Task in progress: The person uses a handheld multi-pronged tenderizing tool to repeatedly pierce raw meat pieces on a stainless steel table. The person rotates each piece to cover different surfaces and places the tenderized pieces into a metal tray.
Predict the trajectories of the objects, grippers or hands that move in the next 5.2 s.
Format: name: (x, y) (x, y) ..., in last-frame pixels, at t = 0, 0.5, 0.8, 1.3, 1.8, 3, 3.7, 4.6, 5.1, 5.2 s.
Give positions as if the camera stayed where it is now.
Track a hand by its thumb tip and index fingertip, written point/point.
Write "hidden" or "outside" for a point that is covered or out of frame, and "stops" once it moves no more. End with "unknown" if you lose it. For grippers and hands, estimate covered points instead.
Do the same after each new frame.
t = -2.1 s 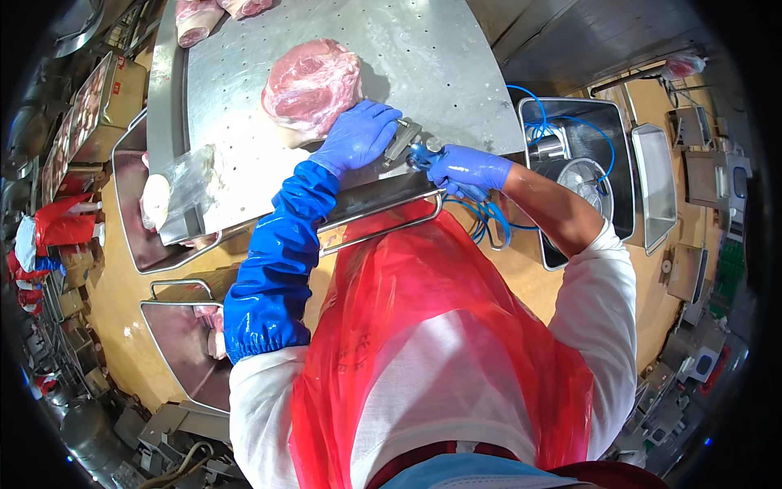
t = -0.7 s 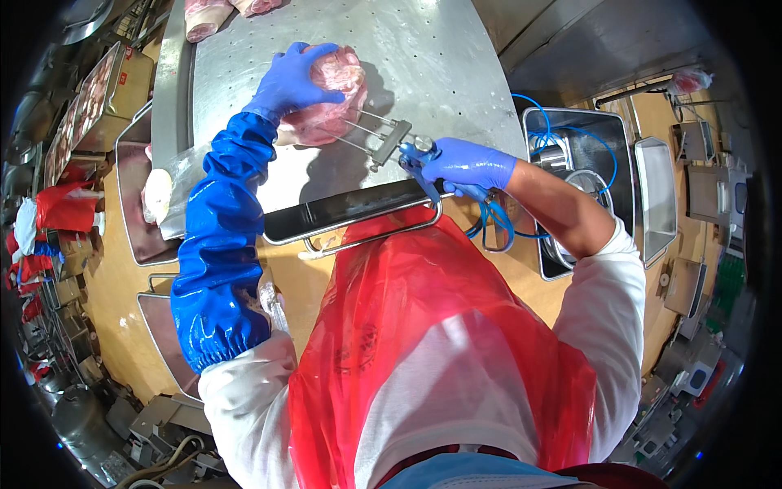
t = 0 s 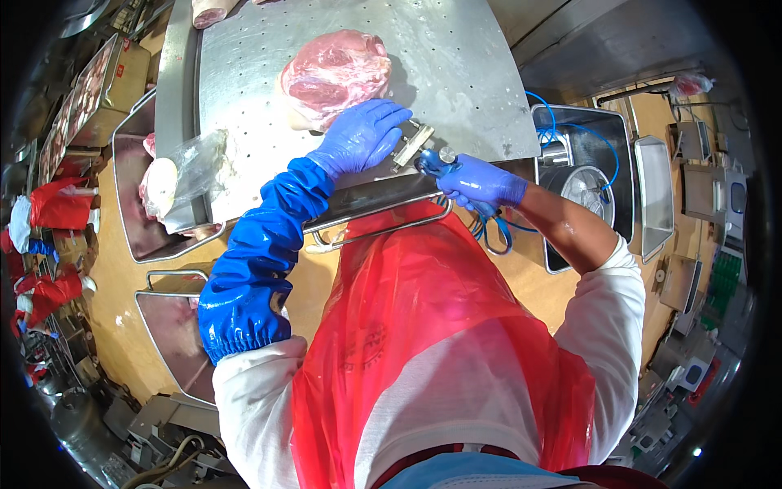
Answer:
three-pronged metal tenderizing tool with blue handle: (413, 147) (406, 141) (459, 179) (455, 163) (467, 152) (421, 138) (412, 136) (426, 141) stops
left hand: (396, 135)/(407, 113) (338, 87)/(329, 20) (332, 97)/(348, 31) (327, 98)/(353, 35) (331, 100)/(354, 37) (419, 140)/(426, 116) (340, 94)/(342, 33) (423, 146)/(439, 124) (420, 141)/(434, 116) (423, 143)/(436, 115)
right hand: (443, 189)/(451, 194) (437, 181)/(445, 186) (479, 206)/(475, 205) (480, 189)/(476, 187) (488, 171)/(488, 184) (439, 179)/(446, 185) (436, 167)/(441, 174) (438, 176)/(442, 180) stops

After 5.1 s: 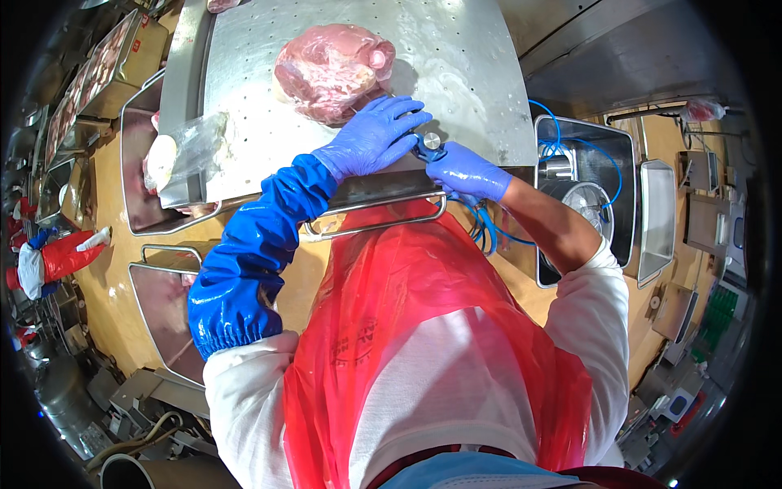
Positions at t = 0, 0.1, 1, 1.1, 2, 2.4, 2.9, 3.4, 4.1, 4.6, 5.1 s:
three-pronged metal tenderizing tool with blue handle: (420, 142) (420, 142) (454, 161) (449, 157) (418, 120) (417, 122) (421, 119) (480, 183) (412, 122) (432, 135) (416, 120)
large round raw pork piece with skin: (334, 72) (334, 72) (343, 66) (344, 66) (344, 57) (344, 57) (344, 57) (354, 75) (341, 61) stops
left hand: (412, 139)/(429, 115) (415, 141)/(430, 114) (308, 80)/(337, 21) (308, 81)/(335, 22) (407, 115)/(426, 92) (412, 101)/(415, 85) (384, 61)/(394, 14) (354, 75)/(361, 26) (390, 81)/(399, 44) (428, 133)/(437, 110) (408, 98)/(436, 68)
right hand: (428, 172)/(436, 182) (428, 173)/(437, 183) (476, 191)/(465, 178) (476, 189)/(465, 171) (442, 164)/(447, 169) (440, 161)/(445, 171) (439, 155)/(439, 156) (493, 210)/(486, 201) (438, 164)/(447, 171) (434, 165)/(439, 164) (439, 159)/(447, 161)

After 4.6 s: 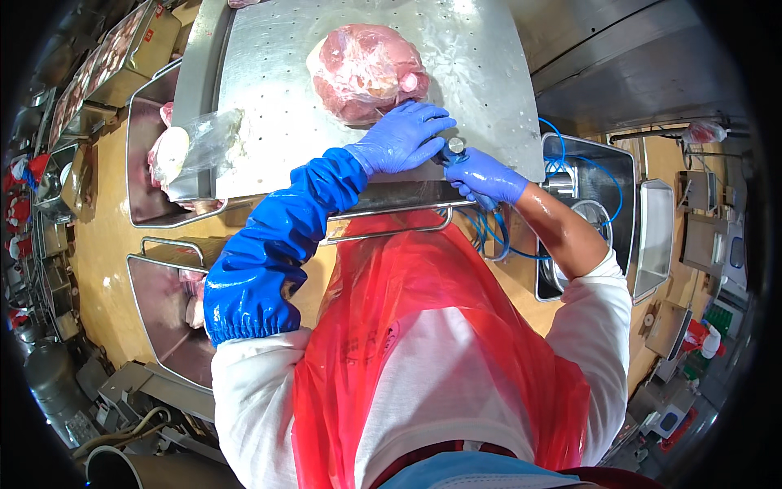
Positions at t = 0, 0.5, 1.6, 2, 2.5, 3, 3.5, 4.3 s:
three-pronged metal tenderizing tool with blue handle: (445, 147) (430, 131) (494, 174) (500, 201) (457, 205) (411, 153) (409, 155) (473, 213)
large round raw pork piece with skin: (367, 73) (367, 73) (287, 109) (354, 84) (372, 85) (363, 90) (355, 90) (373, 97)
left hand: (442, 144)/(452, 122) (424, 109)/(454, 81) (273, 103)/(243, 86) (338, 95)/(356, 54) (368, 74)/(371, 47) (361, 69)/(363, 45) (364, 76)/(365, 49) (360, 87)/(359, 56)
right hand: (446, 176)/(450, 175) (451, 170)/(458, 173) (499, 217)/(495, 197) (509, 237)/(502, 217) (480, 237)/(467, 218) (436, 185)/(424, 167) (433, 193)/(426, 186) (496, 242)/(483, 225)

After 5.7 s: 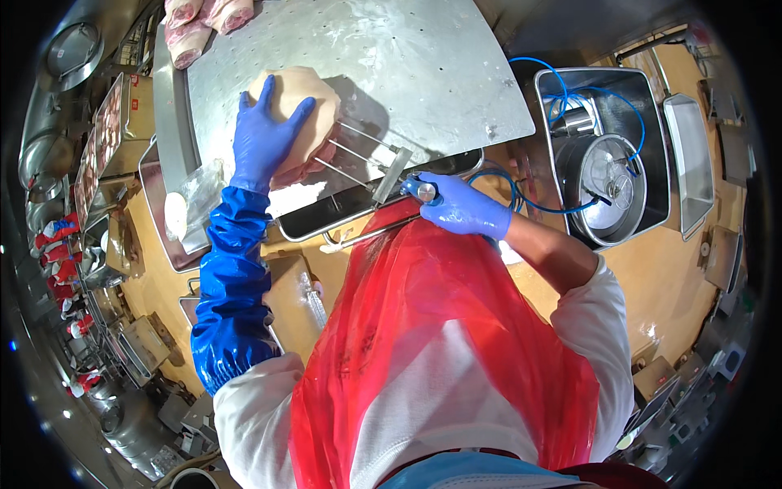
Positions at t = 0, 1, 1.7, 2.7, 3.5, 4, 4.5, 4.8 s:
three-pronged metal tenderizing tool with blue handle: (391, 176) (394, 170) (397, 174) (487, 200) (505, 124) (516, 157) (518, 184) (518, 177)
large round raw pork piece with skin: (291, 123) (293, 130) (293, 130) (305, 135) (339, 221) hidden hidden hidden
left hand: (308, 108)/(271, 82) (293, 140)/(286, 88) (299, 141)/(289, 87) (327, 152)/(279, 103) (325, 248)/(333, 229) (327, 169)/(339, 166) outside outside
right hand: (428, 210)/(418, 193) (429, 197)/(422, 194) (429, 207)/(429, 205) (508, 217)/(493, 204) (513, 169)/(499, 148) (509, 197)/(504, 173) (515, 211)/(514, 186) (521, 206)/(519, 179)

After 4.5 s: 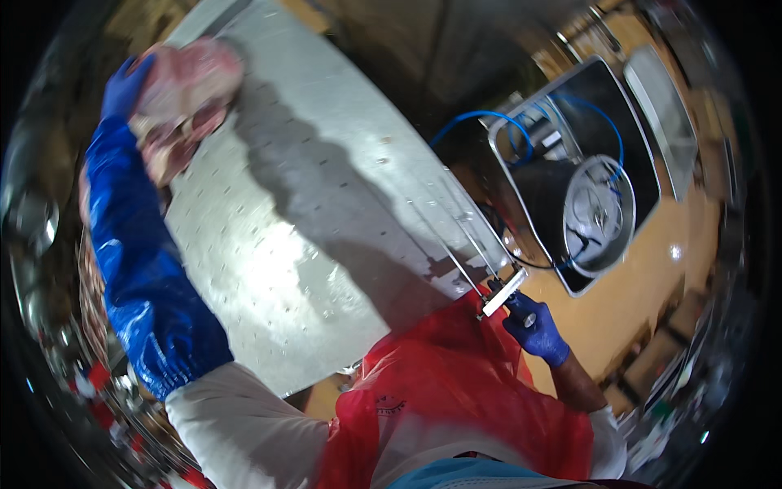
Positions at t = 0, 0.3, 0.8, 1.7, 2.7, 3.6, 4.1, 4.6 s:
three-pronged metal tenderizing tool with blue handle: (503, 292) (502, 286) (488, 272) (422, 312) (398, 308) (364, 303) (361, 312) (416, 317)
tapered raw pork piece with skin: (187, 83) (161, 105) (242, 197) (272, 267) (272, 272) (250, 308) (250, 308) (272, 290)
left hand: (150, 59)/(139, 56) (133, 77)/(136, 73) (243, 166)/(215, 158) (231, 249)/(226, 234) (232, 257)/(228, 242) (337, 281)/(325, 257) (305, 282)/(286, 254) (253, 261)/(228, 237)
right hand: (505, 323)/(500, 295) (510, 318)/(503, 287) (500, 318)/(492, 296) (447, 332)/(442, 324) (422, 328)/(426, 321) (403, 330)/(407, 323) (401, 334)/(407, 330) (450, 338)/(441, 327)

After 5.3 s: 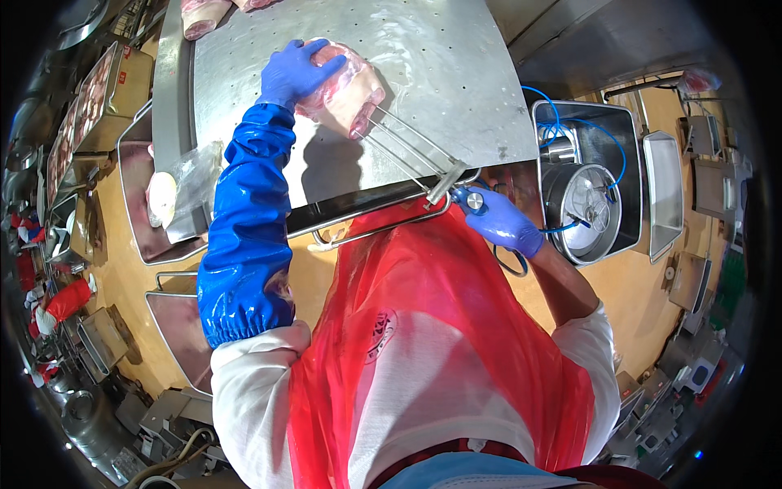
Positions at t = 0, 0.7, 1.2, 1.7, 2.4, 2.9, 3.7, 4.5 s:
three-pronged metal tenderizing tool with blue handle: (446, 183) (407, 140) (413, 139) (466, 186) (439, 156) (414, 133) (416, 133) (429, 153)
tapered raw pork piece with skin: (340, 90) (336, 91) (323, 81) (339, 87) (337, 87) (334, 86) (303, 91) (303, 91)
left hand: (341, 60)/(322, 42) (343, 64)/(325, 48) (408, 123)/(414, 104) (354, 77)/(332, 42) (352, 76)/(328, 45) (360, 79)/(339, 48) (412, 119)/(417, 100) (377, 93)/(370, 88)
right hand: (466, 214)/(457, 199) (438, 166)/(440, 163) (432, 165)/(441, 172) (487, 208)/(476, 197) (460, 187)/(453, 176) (439, 159)/(436, 154) (436, 167)/(444, 174) (449, 181)/(453, 183)

